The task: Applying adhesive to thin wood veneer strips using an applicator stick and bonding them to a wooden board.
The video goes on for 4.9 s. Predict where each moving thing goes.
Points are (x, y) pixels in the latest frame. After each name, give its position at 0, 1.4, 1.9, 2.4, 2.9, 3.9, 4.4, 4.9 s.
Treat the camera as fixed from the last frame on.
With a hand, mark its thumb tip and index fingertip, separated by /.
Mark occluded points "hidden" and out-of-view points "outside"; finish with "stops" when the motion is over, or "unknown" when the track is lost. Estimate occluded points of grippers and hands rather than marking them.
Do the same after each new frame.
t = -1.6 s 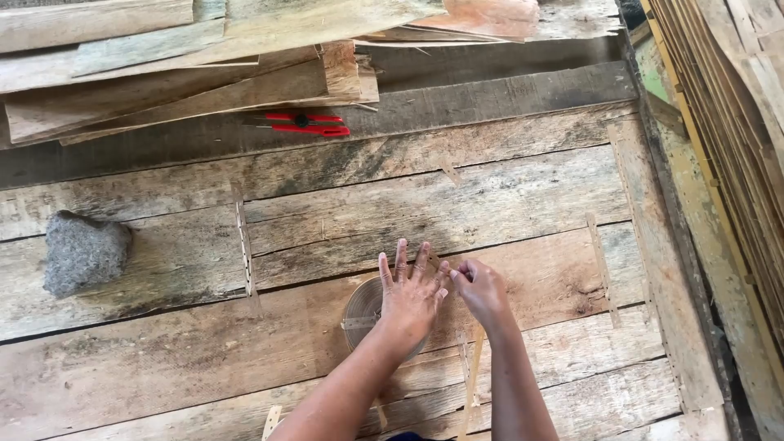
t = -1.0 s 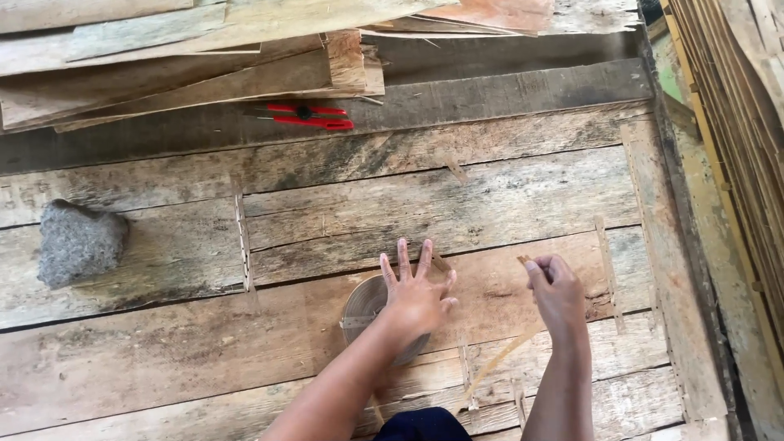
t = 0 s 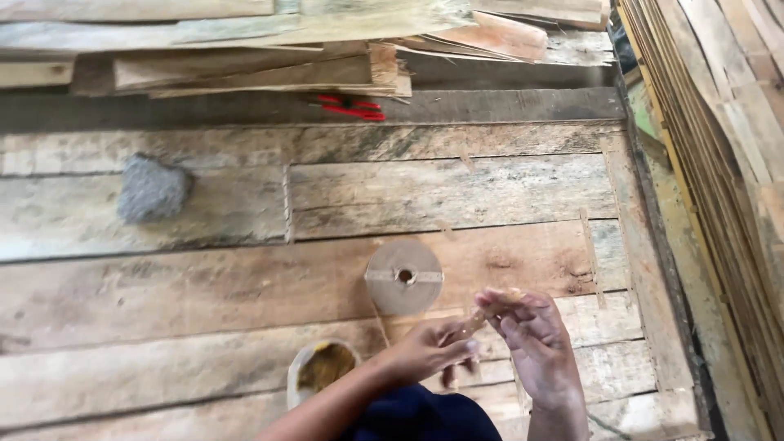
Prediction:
perforated brown paper tape strip: (480, 318) (307, 400) outside (354, 427) outside (301, 396) outside (264, 424)
clear plastic cup with yellow sponge: (323, 374) (323, 374) (323, 374) (323, 374) (323, 374) (323, 374) (326, 388) (348, 388)
left hand: (475, 348)/(485, 337) (299, 378)/(307, 398) outside outside outside (276, 416)/(284, 434) outside outside
right hand: (506, 327)/(518, 300) (326, 383)/(310, 360) (411, 297)/(399, 278) (359, 343)/(358, 357) (330, 361)/(305, 387) (345, 399)/(311, 364) (340, 396)/(323, 363) (222, 369)/(261, 306)

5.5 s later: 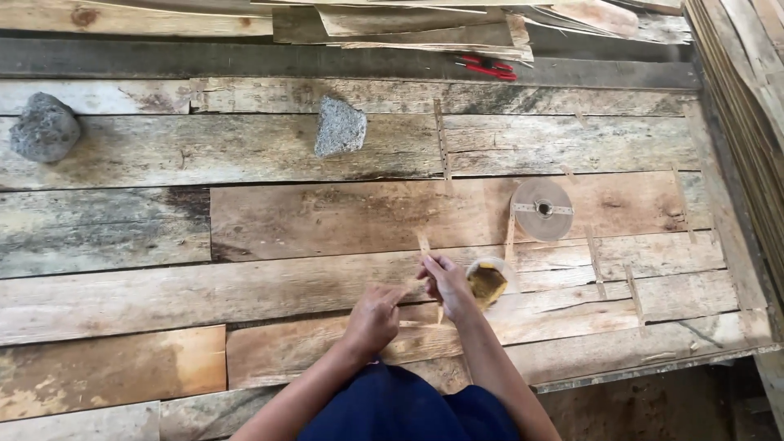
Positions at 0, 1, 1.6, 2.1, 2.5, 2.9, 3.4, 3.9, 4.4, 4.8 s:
perforated brown paper tape strip: (431, 276) (428, 320) (427, 324) (426, 321) (431, 319) (426, 310) (426, 279) (467, 270) (435, 287) (436, 286)
left hand: (393, 309)/(411, 291) (419, 282)/(425, 252) (423, 283)/(428, 257) (422, 282)/(431, 261) (421, 282)/(428, 263) (434, 207)/(432, 181) (447, 227)/(456, 216) (469, 277)/(475, 274) (434, 249)/(440, 245) (433, 256)/(443, 247)
right hand: (428, 256)/(425, 261) (432, 264)/(432, 268) (434, 269)/(435, 277) (435, 267)/(437, 275) (441, 261)/(446, 270) (445, 259)/(441, 258) (468, 261)/(462, 259) (488, 247)/(472, 236) (445, 302)/(442, 294) (450, 307)/(449, 310)

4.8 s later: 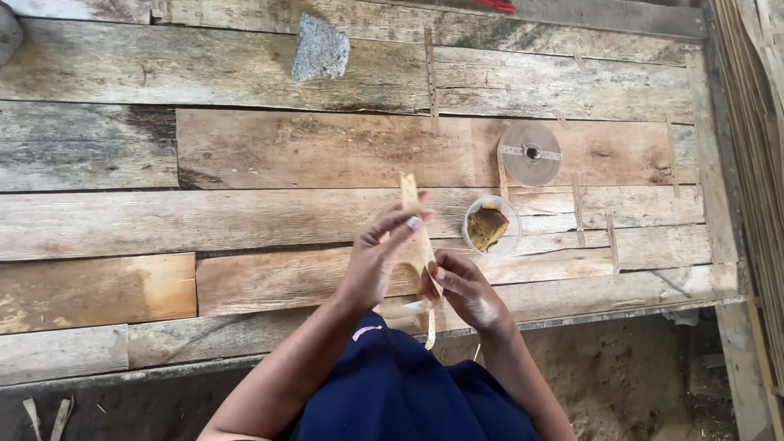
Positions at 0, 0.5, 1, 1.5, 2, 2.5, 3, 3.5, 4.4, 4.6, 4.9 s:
perforated brown paper tape strip: (424, 251) (454, 301) (466, 304) (463, 296) (488, 300) (465, 306) (450, 302) (448, 304) stops
clear plastic cup with yellow sponge: (491, 227) (491, 227) (491, 227) (491, 227) (519, 220) (508, 214) stops
left hand: (426, 221)/(437, 211) (464, 289)/(463, 279) (459, 293)/(468, 270) (409, 304)/(407, 250) (405, 310)/(406, 261) (404, 289)/(407, 260) (408, 276)/(405, 235) (407, 279)/(404, 230) (398, 272)/(412, 235) (398, 270)/(411, 236) (396, 270)/(414, 243)
right hand: (436, 272)/(433, 275) (470, 260)/(456, 249) (472, 265)/(469, 264) (451, 253)/(453, 255) (492, 254)/(492, 253) (444, 267)/(450, 261) (428, 249)/(429, 247) (422, 246)/(422, 248) (417, 250)/(418, 257) (421, 253)/(421, 258) (422, 256)/(422, 259)

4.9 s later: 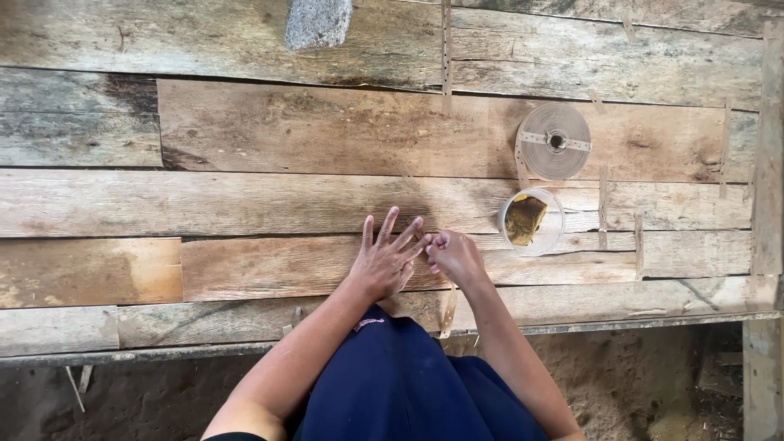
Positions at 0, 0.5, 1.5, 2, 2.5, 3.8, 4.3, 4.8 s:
perforated brown paper tape strip: (451, 304) (449, 301) (460, 309) (457, 309) (461, 299) (448, 282) (464, 251) (476, 284)
left hand: (404, 264)/(426, 236) (407, 262)/(422, 240) (412, 253)/(421, 226) (419, 199)/(412, 167) (441, 186)/(443, 151) (462, 240)/(468, 255) (482, 265)/(488, 288) (476, 301)/(479, 274)
right hand: (433, 251)/(433, 254) (428, 254)/(427, 256) (421, 234)/(448, 249) (425, 257)/(439, 243) (436, 251)/(447, 241) (487, 255)/(473, 227) (472, 263)/(460, 224) (524, 238)/(483, 237)

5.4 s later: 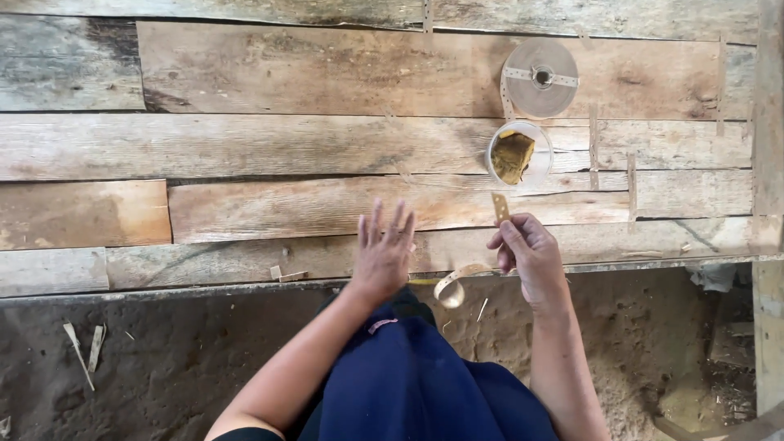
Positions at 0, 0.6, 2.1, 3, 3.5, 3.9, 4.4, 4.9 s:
perforated brown paper tape strip: (466, 272) (419, 276) (432, 272) (430, 281) (431, 263) (433, 269) (463, 269) (470, 273)
clear plastic cup with yellow sponge: (518, 156) (518, 156) (518, 156) (518, 156) (518, 156) (518, 156) (518, 156) (492, 170)
left hand: (407, 245)/(413, 212) (406, 255)/(414, 220) (406, 261)/(418, 239) (398, 268)/(418, 254) (402, 241)/(407, 215) (400, 243)/(406, 217) (403, 247)/(401, 218) (400, 245)/(392, 219)
right hand: (507, 222)/(499, 223) (422, 239)/(421, 246) (425, 249)/(423, 257) (420, 241)/(441, 245) (425, 245)/(442, 243) (424, 248)/(439, 241) (451, 220)/(459, 230) (493, 196)/(487, 213)

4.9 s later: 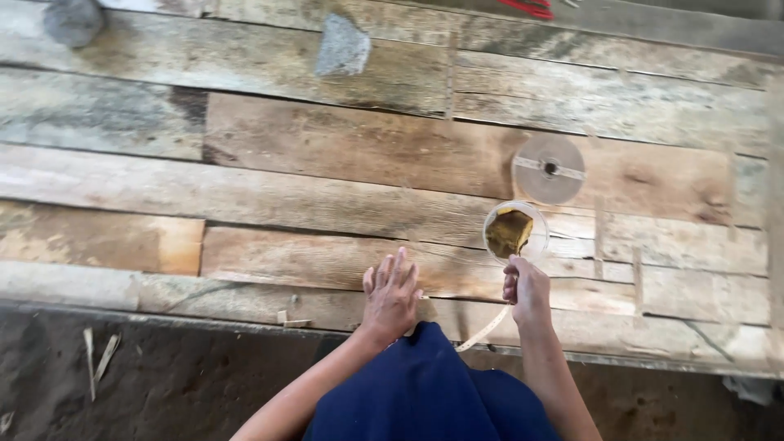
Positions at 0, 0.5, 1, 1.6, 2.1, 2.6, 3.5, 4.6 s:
perforated brown paper tape strip: (486, 328) (424, 320) (319, 269) (339, 189) (318, 216) (267, 244) (207, 308) (240, 257)
clear plastic cup with yellow sponge: (514, 233) (358, 208) (280, 195) stops
left hand: (420, 292)/(415, 266) (393, 295)/(396, 266) (312, 290)/(323, 277) (286, 234)/(292, 247) (296, 235)/(300, 245) (153, 263)/(170, 292) (174, 281)/(209, 243) (245, 220)/(242, 219)
right hand: (515, 255)/(507, 271) (382, 224)/(385, 243) (335, 220)/(339, 220) (403, 134)/(427, 128) (337, 260)/(312, 219) (337, 255)/(314, 213) (203, 269)/(217, 253) (232, 284)/(253, 275)

